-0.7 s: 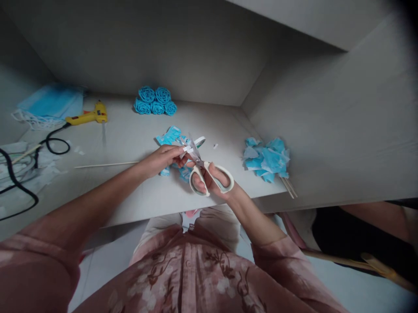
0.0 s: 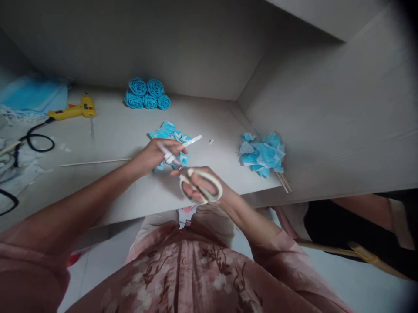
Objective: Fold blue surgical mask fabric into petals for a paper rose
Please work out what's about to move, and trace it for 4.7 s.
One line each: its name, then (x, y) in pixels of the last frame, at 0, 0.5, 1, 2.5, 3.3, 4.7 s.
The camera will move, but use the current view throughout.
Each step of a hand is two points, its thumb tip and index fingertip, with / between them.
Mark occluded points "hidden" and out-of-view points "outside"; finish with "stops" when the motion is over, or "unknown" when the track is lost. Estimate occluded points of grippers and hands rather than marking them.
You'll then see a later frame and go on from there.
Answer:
white-handled scissors: (187, 175) (201, 175) (198, 174) (194, 180) (203, 167) (201, 165)
thin white tape roll: (191, 143) (184, 137) (183, 139) (178, 162) (175, 137) (188, 142)
left hand: (184, 149)/(180, 157) (177, 139)/(167, 153) (174, 126)/(165, 154) (182, 148)/(183, 161) (172, 129)/(180, 136) (183, 143)/(187, 150)
right hand: (190, 178)/(172, 180) (211, 179)/(188, 176) (208, 172)/(184, 178) (198, 183)/(181, 186) (214, 163)/(189, 165) (212, 158)/(192, 171)

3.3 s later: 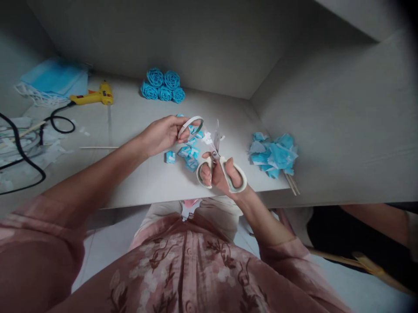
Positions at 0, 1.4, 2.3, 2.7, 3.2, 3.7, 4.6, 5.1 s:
white-handled scissors: (217, 160) (215, 158) (209, 179) (204, 184) (229, 171) (231, 167) (219, 168) (203, 168)
thin white tape roll: (191, 129) (203, 135) (194, 151) (195, 157) (190, 129) (193, 132) (188, 140) (186, 147)
left hand: (188, 120)/(195, 128) (199, 135)/(201, 142) (198, 153)/(191, 156) (200, 156)/(195, 160) (197, 118)/(189, 130) (193, 121)/(202, 126) (189, 123)/(199, 136) (188, 146)/(184, 156)
right hand: (230, 156)/(202, 158) (228, 151)/(205, 164) (204, 187)/(194, 186) (197, 200)/(196, 195) (235, 178)/(212, 170) (253, 159)/(210, 169) (232, 155)/(198, 172) (213, 161)/(187, 180)

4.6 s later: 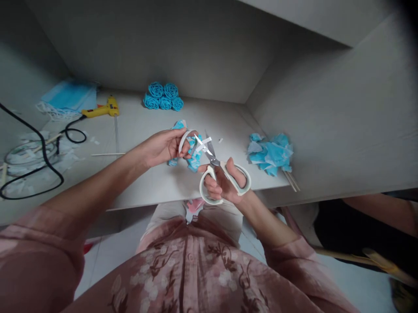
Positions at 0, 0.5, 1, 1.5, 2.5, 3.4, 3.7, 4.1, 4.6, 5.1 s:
white-handled scissors: (217, 166) (201, 167) (186, 172) (173, 170) (186, 184) (194, 180) (193, 178) (191, 177) (195, 181) (224, 187)
thin white tape roll: (188, 143) (186, 148) (165, 149) (152, 147) (161, 149) (178, 150) (182, 152) (186, 154) (189, 156) (200, 141)
left hand: (187, 128)/(197, 139) (187, 147)/(184, 157) (153, 152)/(165, 165) (134, 132)/(163, 151) (168, 135)/(170, 149) (186, 140)/(189, 151) (191, 141)/(194, 152) (193, 148)/(195, 157) (195, 150)/(193, 158) unknown
right hand: (228, 154)/(198, 171) (210, 159)/(188, 179) (197, 164)/(175, 185) (180, 170)/(161, 185) (190, 195)/(170, 190) (201, 185)/(179, 188) (198, 182)/(177, 188) (198, 179)/(176, 188) (197, 191)/(177, 197) (240, 190)/(216, 178)

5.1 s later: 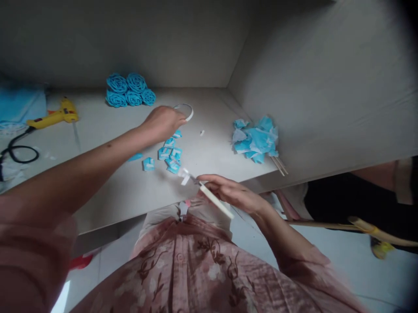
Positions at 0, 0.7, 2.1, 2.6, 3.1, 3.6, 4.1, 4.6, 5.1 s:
white-handled scissors: (204, 189) (214, 154) stops
thin white tape roll: (174, 139) (187, 122) stops
blue mask fabric square: hidden hidden hidden (262, 140) (267, 132) (221, 137) (153, 146) (144, 145) (146, 143)
row of folded blue petals: (150, 128) (150, 128) (143, 117) (136, 127) (128, 126) stops
cluster of folded blue petals: (170, 155) (170, 155) (162, 137) (162, 133) stops
right hand: (219, 191)/(195, 179) (226, 152)/(221, 156) (172, 151)/(167, 149) (269, 133)/(272, 126) (266, 121)/(268, 122) unknown

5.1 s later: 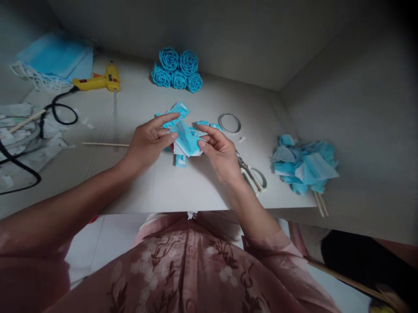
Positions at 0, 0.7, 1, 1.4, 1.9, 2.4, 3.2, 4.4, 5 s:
blue mask fabric square: (186, 138) (171, 132) (185, 146) (194, 140) (187, 145) (185, 143) (183, 142) (184, 139) (190, 138)
pale blue mask fabric scrap: (192, 150) (190, 179) stops
left hand: (180, 135)/(180, 116) (173, 126)/(174, 112) (182, 141)/(186, 123) (185, 136)/(184, 122) (186, 132)/(199, 146) (187, 134)/(196, 138) (185, 132)/(194, 137) (190, 151)/(194, 131) (188, 145)/(188, 124)
right hand: (196, 140)/(196, 128) (202, 138)/(198, 154) (188, 154)/(190, 122) (198, 139)/(201, 123) (192, 152)/(181, 154) (211, 140)/(204, 131) (198, 150)/(188, 138) (193, 147)/(196, 142) (196, 143)/(199, 120)

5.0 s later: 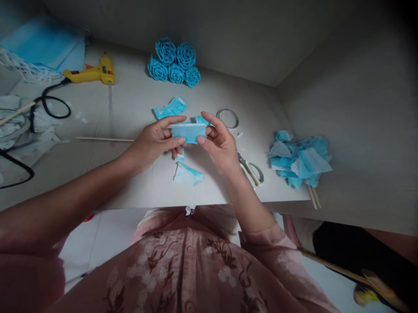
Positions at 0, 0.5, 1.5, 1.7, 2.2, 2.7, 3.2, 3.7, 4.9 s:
blue mask fabric square: (189, 133) (185, 129) (185, 134) (185, 134) (183, 131) (185, 128) (188, 127) (181, 132) (176, 123)
left hand: (187, 140)/(187, 119) (182, 133)/(179, 107) (182, 135)/(182, 112) (181, 135)/(182, 111) (181, 136)/(181, 112) (179, 118)/(181, 128) (185, 137)/(179, 142) (183, 137)/(184, 133) (173, 115)/(184, 123)
right hand: (195, 137)/(197, 114) (191, 140)/(190, 117) (183, 125)/(189, 130) (184, 124)/(190, 129) (186, 122)/(187, 126) (187, 125)/(185, 114) (192, 119)/(192, 106) (191, 125)/(187, 108) (190, 128)/(191, 132)

